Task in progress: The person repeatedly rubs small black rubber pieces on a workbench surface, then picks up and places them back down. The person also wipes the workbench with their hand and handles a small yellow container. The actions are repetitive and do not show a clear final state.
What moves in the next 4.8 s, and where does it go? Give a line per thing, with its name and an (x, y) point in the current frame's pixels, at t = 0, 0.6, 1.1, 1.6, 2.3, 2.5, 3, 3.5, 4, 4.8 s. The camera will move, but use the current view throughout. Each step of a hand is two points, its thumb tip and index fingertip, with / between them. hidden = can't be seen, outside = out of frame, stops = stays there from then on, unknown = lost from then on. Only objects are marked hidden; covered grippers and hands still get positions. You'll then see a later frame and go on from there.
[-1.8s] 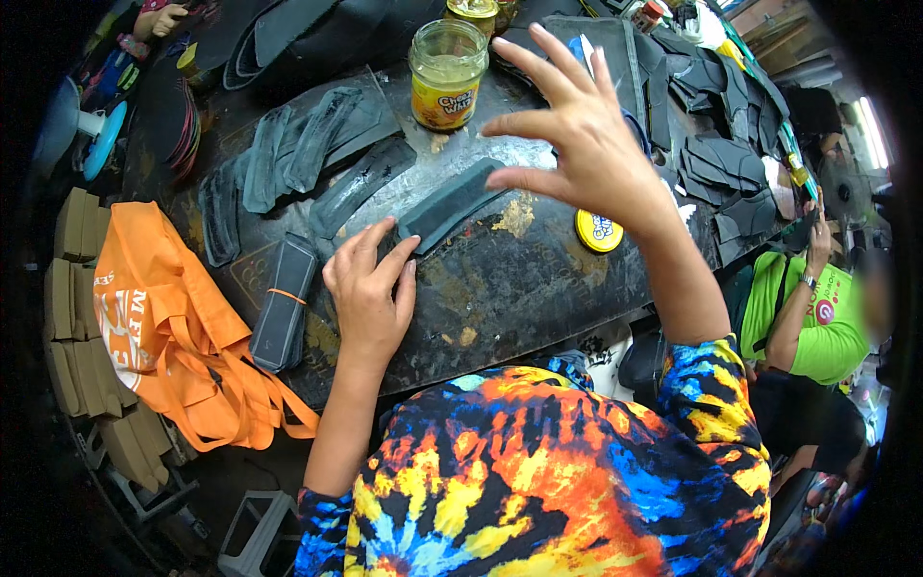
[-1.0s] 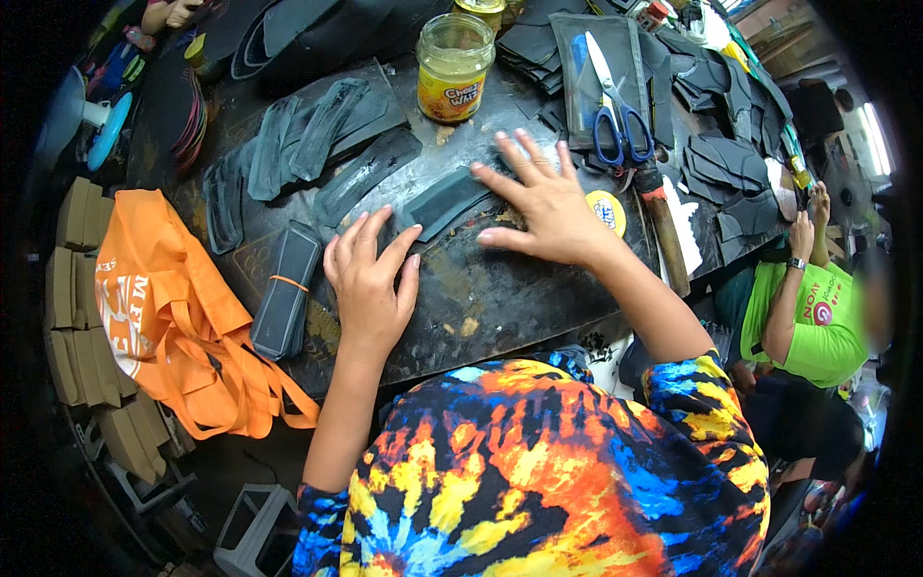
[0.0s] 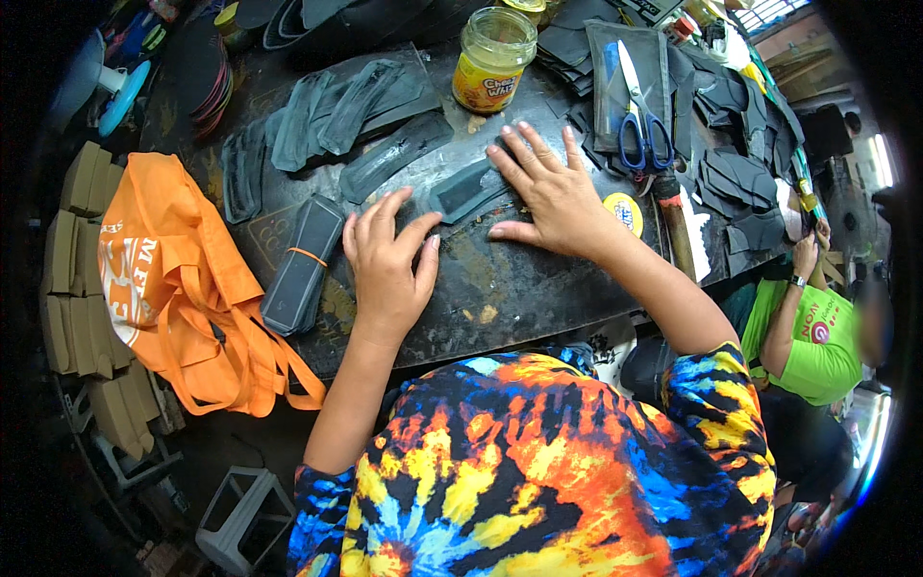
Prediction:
black rubber strip: (479, 185) (479, 185) (479, 185) (479, 185) (479, 185) (479, 185) (479, 185) (492, 171) (398, 147) (262, 222)
left hand: (431, 241)/(432, 216) (402, 229)/(396, 206) (398, 229)/(392, 205) (394, 228)/(392, 205) (391, 228)/(390, 207) (394, 228)/(394, 205) (434, 190)/(441, 155) (462, 198)/(461, 168) (360, 195)/(374, 161) (242, 266)/(246, 214)
right hand: (490, 233)/(496, 148) (454, 277)/(431, 205) (457, 296)/(479, 198) (458, 290)/(459, 201) (457, 289)/(451, 208) (464, 300)/(459, 230) (478, 276)/(483, 223) (502, 216)/(515, 152) (577, 197)/(583, 140) (577, 191)/(583, 130)

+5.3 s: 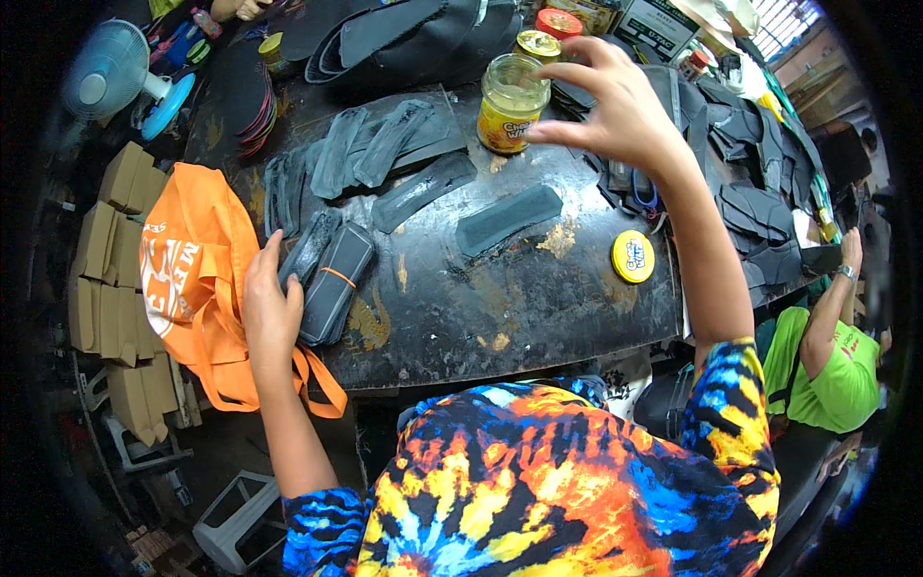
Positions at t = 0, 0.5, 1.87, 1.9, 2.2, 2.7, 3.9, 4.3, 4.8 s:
left hand: (286, 275)/(277, 235) (430, 269)/(438, 252) (413, 253)/(424, 233) (412, 253)/(424, 233) (412, 254)/(423, 236) (412, 254)/(420, 238) (413, 252)/(421, 235) (412, 252)/(419, 235) (465, 232)/(468, 190)
right hand: (532, 136)/(548, 67) (486, 57)/(529, 36) (480, 294)/(487, 206) (476, 299)/(479, 211) (474, 314)/(460, 239) (512, 293)/(552, 211) (502, 301)/(529, 215) (492, 266)/(507, 207) (539, 240)/(560, 193)

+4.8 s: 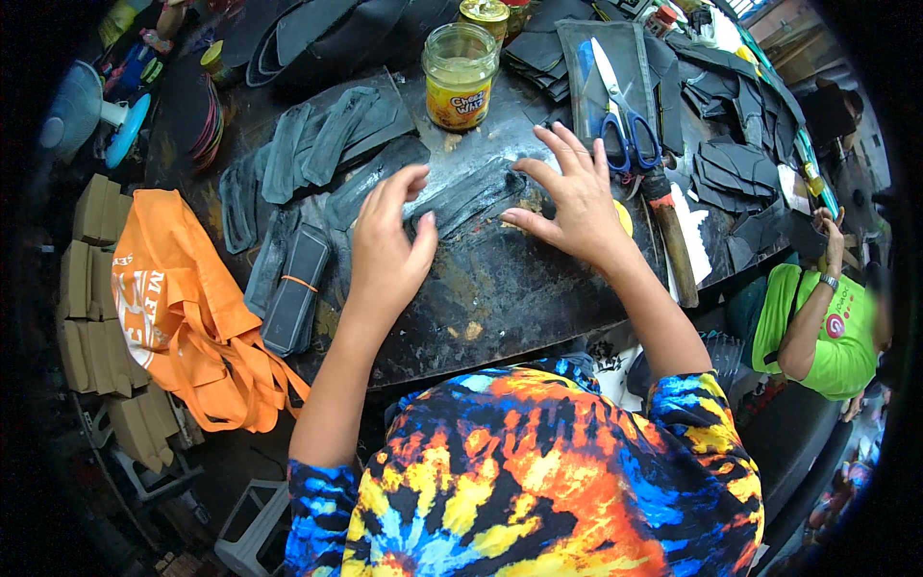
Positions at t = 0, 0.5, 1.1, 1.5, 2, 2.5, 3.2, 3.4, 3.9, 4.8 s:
black rubber strip: (469, 196) (472, 194) (481, 192) (488, 193) (300, 154) (282, 164) stops
rubber-banded bundle of black strips: (296, 288) (296, 288) (296, 288) (296, 288) (296, 288) (296, 288) (367, 296) (379, 299) (391, 296) (318, 332)
left hand: (424, 219)/(421, 174) (490, 185)/(494, 129) (494, 186)/(499, 149) (503, 179)/(509, 158) (275, 125)/(251, 73) (222, 188)/(213, 163) (389, 315)/(353, 263) (405, 319)/(370, 263) (410, 312)/(382, 260) (431, 234)/(491, 220)
right hand: (505, 218)/(523, 165) (511, 222)/(521, 160) (552, 232)/(579, 151) (539, 282)/(567, 208) (536, 288)/(563, 214) (545, 279)/(572, 210) (444, 276)/(428, 203) (429, 270)/(414, 193) (419, 277)/(405, 198) (585, 231)/(532, 163)

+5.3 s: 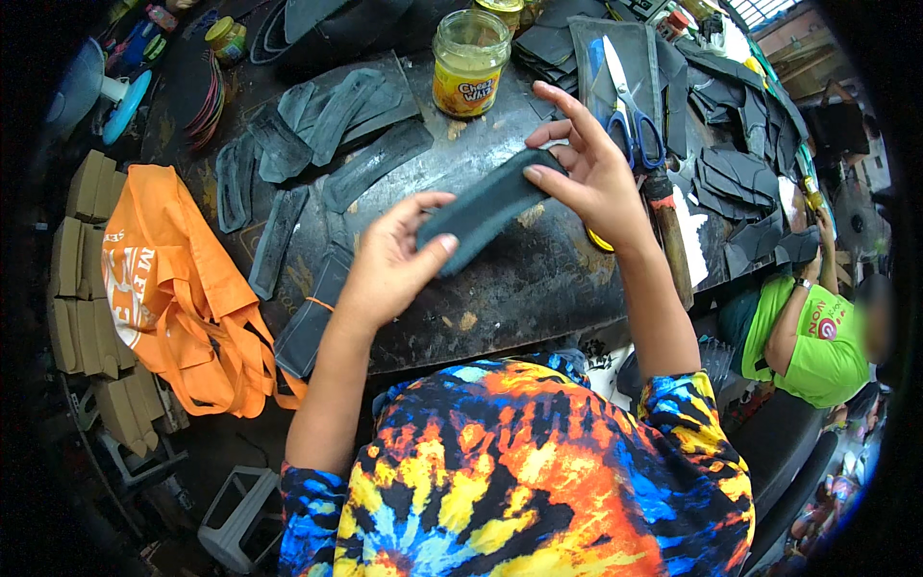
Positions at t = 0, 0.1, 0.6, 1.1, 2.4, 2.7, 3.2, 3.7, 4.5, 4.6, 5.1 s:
black rubber strip: (487, 209) (467, 192) (468, 186) (468, 186) (468, 186) (468, 186) (468, 186) (468, 186) (468, 186) (468, 186) (471, 177)
left hand: (456, 242)/(454, 201) (424, 227)/(418, 188) (426, 238)/(419, 200) (433, 233)/(430, 205) (387, 247)/(393, 225) (379, 246)/(383, 225) (377, 249)/(379, 226) (347, 247)/(348, 224) (367, 230)/(369, 201) (399, 206)/(406, 175) (457, 181)/(455, 163)
right hand: (526, 176)/(537, 89) (508, 170)/(529, 88) (475, 101)/(493, 31) (465, 4)/outside (441, 275)/(431, 182) (439, 282)/(417, 204) (492, 242)/(538, 160) (466, 279)/(478, 182) (475, 266)/(502, 180) (455, 290)/(470, 207) (511, 190)/(536, 151)

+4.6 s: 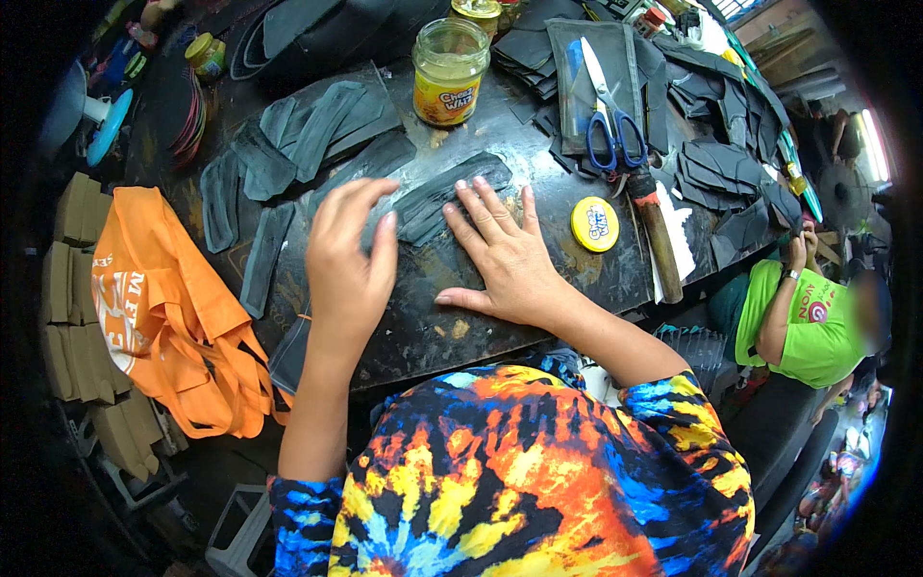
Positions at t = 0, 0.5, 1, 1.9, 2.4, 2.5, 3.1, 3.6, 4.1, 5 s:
black rubber strip: (450, 196) (452, 186) (340, 186) (321, 216) stops
left hand: (382, 220)/(387, 189) (439, 190)/(436, 173) (312, 191)/(327, 165) (319, 232)/(332, 204) (383, 260)/(400, 236) (376, 258)/(391, 235) (337, 258)/(343, 244) (331, 264)/(336, 248) (332, 264)/(336, 248) (326, 264)/(327, 246)
right hand: (442, 299)/(453, 215) (493, 196)/(517, 156) (517, 145)/(528, 80) (470, 145)/(493, 94) (477, 238)/(511, 164) (473, 235)/(501, 153) (430, 289)/(399, 211) (478, 255)/(516, 172) (455, 300)/(455, 202) (451, 105)/(478, 39)

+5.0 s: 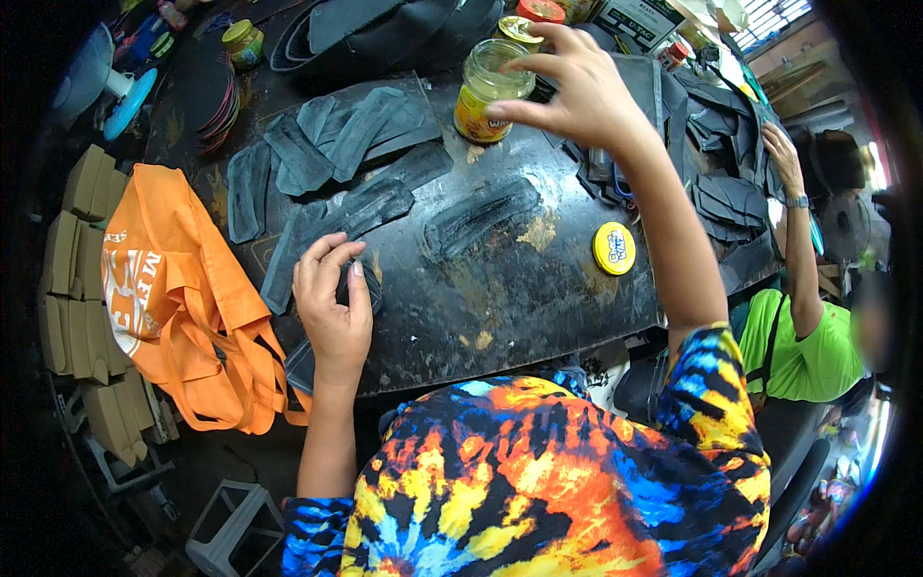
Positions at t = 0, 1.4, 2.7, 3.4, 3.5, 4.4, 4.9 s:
rubber-banded bundle of black strips: (306, 356) (306, 356) (306, 356) (306, 356) (306, 356) (348, 329) (369, 333)
black rubber strip: (480, 216) (480, 216) (487, 204) (342, 136) stops
left hand: (355, 266)/(357, 248) (395, 196)/(412, 174) (498, 195)/(501, 175) (315, 109)/(314, 78) (318, 133)/(314, 106) (374, 336)/(335, 274) (382, 354)/(360, 308)
right hand: (492, 124)/(520, 63) (450, 319)/(448, 227) (539, 290)/(562, 232) (549, 287)/(570, 231) (548, 285)/(568, 231) (383, 314)/(343, 304) (477, 246)/(470, 229)

